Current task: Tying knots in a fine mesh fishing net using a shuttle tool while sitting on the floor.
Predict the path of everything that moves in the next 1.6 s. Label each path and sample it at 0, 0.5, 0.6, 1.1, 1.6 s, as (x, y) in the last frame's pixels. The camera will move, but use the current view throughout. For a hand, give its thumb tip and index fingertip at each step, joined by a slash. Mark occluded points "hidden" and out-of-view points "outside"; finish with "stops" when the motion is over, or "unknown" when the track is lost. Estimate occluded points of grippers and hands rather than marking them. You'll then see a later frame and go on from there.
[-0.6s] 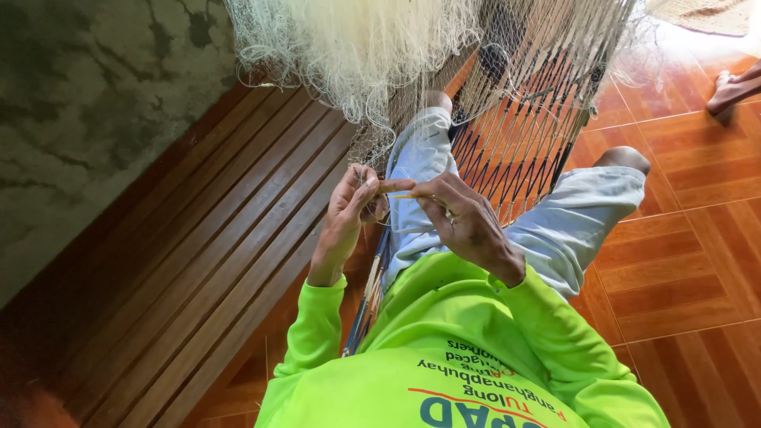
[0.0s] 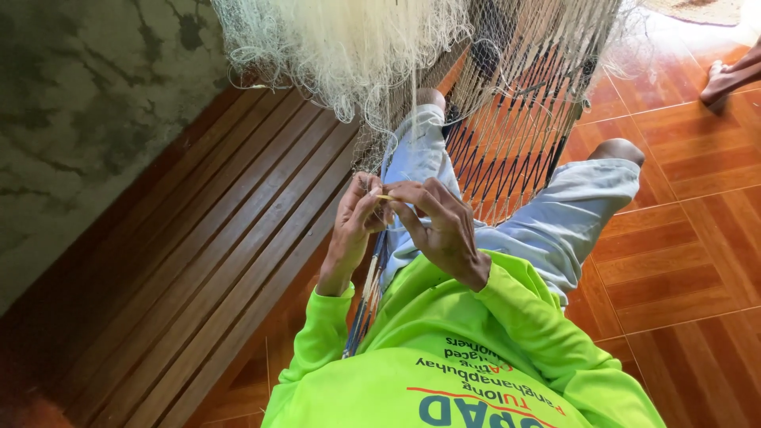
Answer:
yellow netting shuttle: (391, 199) (403, 221) (414, 244) (441, 212) (472, 278)
left hand: (373, 191)/(382, 189) (378, 185)/(380, 190) (370, 183)/(372, 190) (346, 184)/(354, 187) (350, 183)/(356, 184)
right hand: (388, 202)/(385, 189) (394, 249)/(392, 250) (413, 276)/(410, 263) (415, 227)/(409, 205) (433, 280)/(412, 278)

